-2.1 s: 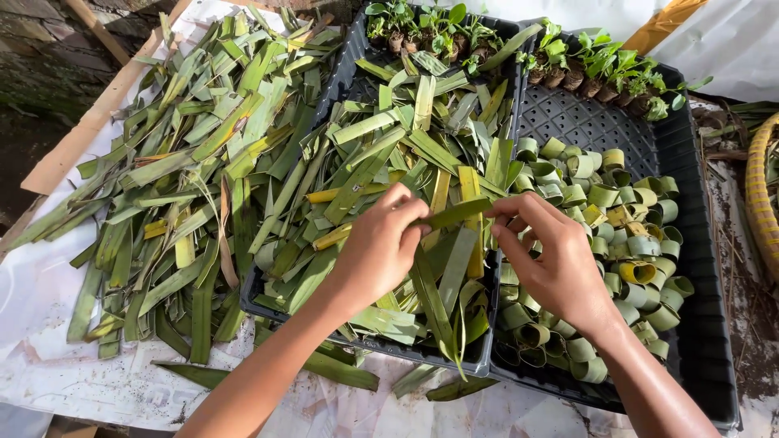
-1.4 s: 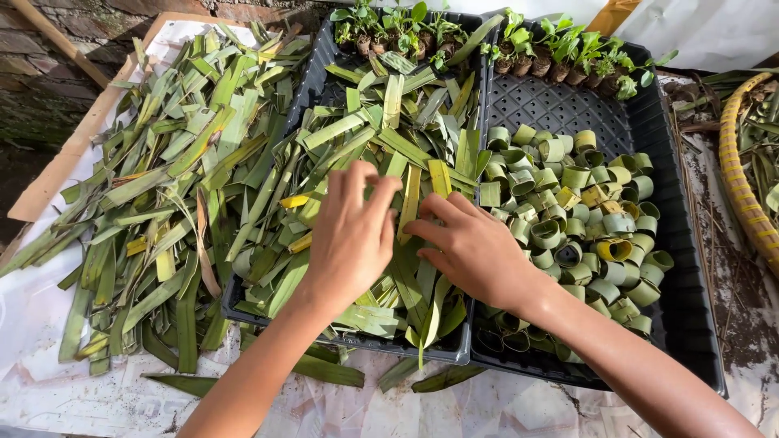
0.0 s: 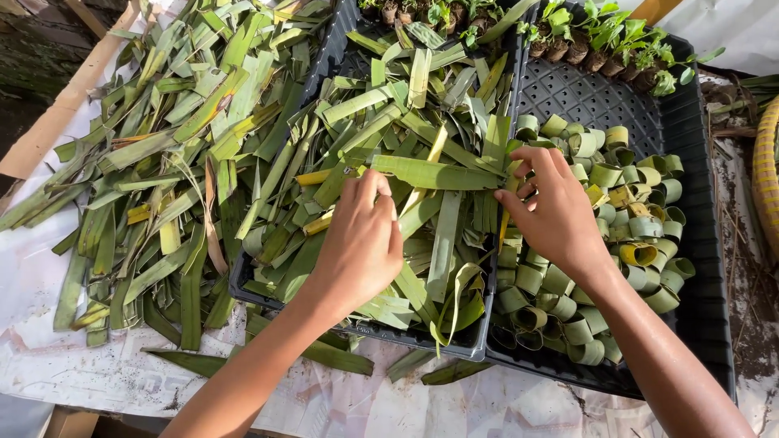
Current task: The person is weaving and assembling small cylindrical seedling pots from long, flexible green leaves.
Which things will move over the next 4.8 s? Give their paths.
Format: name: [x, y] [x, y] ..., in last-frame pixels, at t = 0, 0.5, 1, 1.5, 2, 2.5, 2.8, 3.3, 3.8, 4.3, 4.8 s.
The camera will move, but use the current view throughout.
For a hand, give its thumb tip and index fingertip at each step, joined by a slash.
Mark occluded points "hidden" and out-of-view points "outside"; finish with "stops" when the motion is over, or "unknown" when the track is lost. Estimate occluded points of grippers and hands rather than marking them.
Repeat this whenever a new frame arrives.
broad tapered green leaf strip: [432, 173] [417, 156] stops
yellow leaf strip: [503, 225] [510, 213] [519, 199] [529, 182] [436, 212] [430, 189] [429, 187] [449, 214] stops
green leaf strip for a ring pot: hidden hidden hidden hidden hidden hidden hidden [496, 182] [510, 177] [433, 202] [558, 273]
left hand: [388, 223]/[390, 227] [451, 256]/[422, 245] [420, 237]/[407, 238] [389, 223]/[384, 223] [411, 227]/[411, 215] [414, 246]/[421, 230] [402, 243]/[415, 219] [404, 230]/[410, 206] [451, 226]/[458, 220] [418, 229]/[421, 224] [559, 274]/[565, 263]
right hand: [503, 193]/[516, 158] [516, 182]/[528, 150] [510, 181]/[517, 145] [552, 167]/[555, 130] [477, 190]/[480, 148] [467, 240]/[456, 213] [457, 216]/[458, 217] [508, 182]/[507, 196] [529, 170]/[524, 177] [495, 190]/[478, 157] [590, 240]/[586, 218]

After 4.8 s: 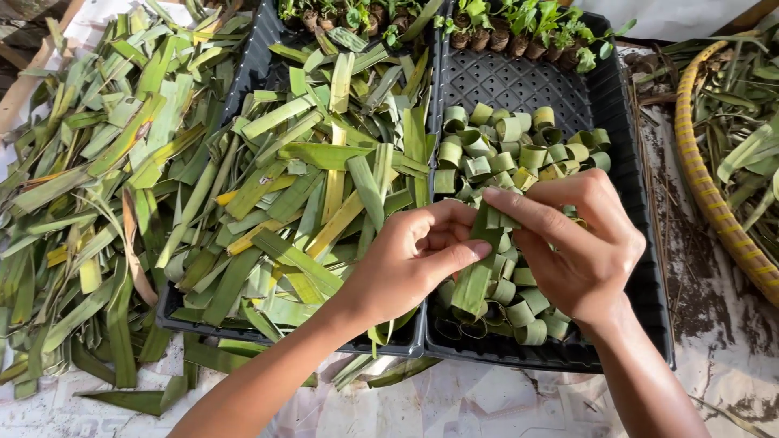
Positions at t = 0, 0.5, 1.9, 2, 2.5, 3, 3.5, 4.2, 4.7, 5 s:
green leaf strip for a ring pot: [480, 253] [503, 237] [493, 217] [493, 216] [524, 203] [509, 208] [514, 208] [504, 208] [485, 196] [482, 198]
left hand: [480, 253]/[486, 243] [499, 237]/[506, 234] [478, 228]/[491, 199] [474, 228]/[490, 197] [502, 231]/[496, 222] [495, 230]/[494, 215] [498, 233]/[501, 213] [496, 233]/[496, 212] [481, 217]/[481, 206] [476, 215]/[476, 203]
right hand: [507, 216]/[494, 196] [541, 220]/[509, 194] [496, 238]/[510, 229] [496, 237]/[510, 237] [539, 226]/[545, 223] [507, 238]/[518, 238] [527, 224]/[524, 231] [515, 229]/[519, 218] [519, 228]/[514, 210] [512, 273]/[503, 249]

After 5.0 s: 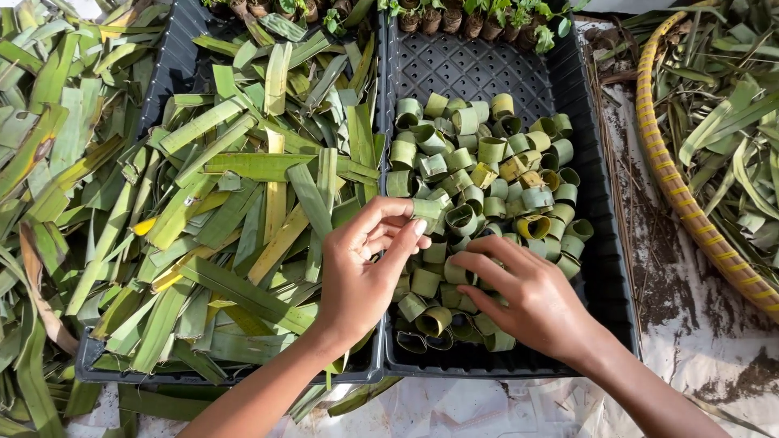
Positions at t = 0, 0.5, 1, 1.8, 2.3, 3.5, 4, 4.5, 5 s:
green leaf strip for a ring pot: [427, 214] [429, 214] [431, 216] [431, 224] [428, 223] [447, 234] [434, 224] [434, 231] [434, 236]
thin wooden pin: hidden hidden hidden [486, 256] [460, 255] hidden [438, 247] [440, 252] [443, 254]
left hand: [422, 234]/[421, 220] [427, 234]/[427, 217] [427, 234]/[427, 221] [428, 241]/[426, 231] [422, 243]/[421, 231] [428, 258]/[436, 249] [422, 233]/[432, 215] [420, 236]/[435, 224] [420, 239]/[436, 230]
right hand: [467, 286]/[456, 262] [490, 254]/[483, 229] [473, 262]/[471, 250] [496, 266]/[498, 258] [471, 273]/[468, 265] [460, 259]/[450, 259] [459, 249]/[445, 250] [456, 255]/[446, 254] [455, 257]/[447, 255]

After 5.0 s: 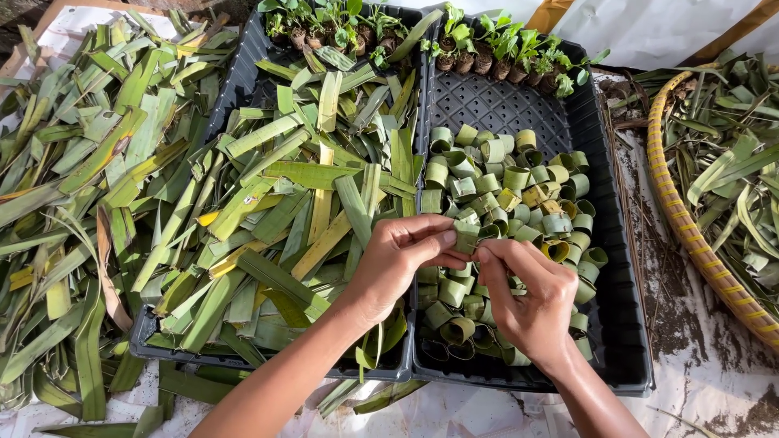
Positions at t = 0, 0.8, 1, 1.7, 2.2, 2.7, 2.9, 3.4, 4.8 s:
left hand: [452, 239]/[466, 233] [457, 242]/[465, 239] [459, 243]/[463, 243] [469, 248]/[469, 243] [456, 254]/[466, 243] [466, 251]/[466, 239] [459, 245]/[458, 234] [457, 250]/[454, 239] [459, 241]/[473, 240]
right hand: [484, 257]/[476, 254] [481, 244]/[470, 262] [477, 246]/[469, 266] [490, 242]/[482, 239] [482, 265]/[481, 257] [480, 266]/[484, 270] [485, 263]/[496, 238] [473, 262]/[470, 263] [488, 246]/[489, 258]

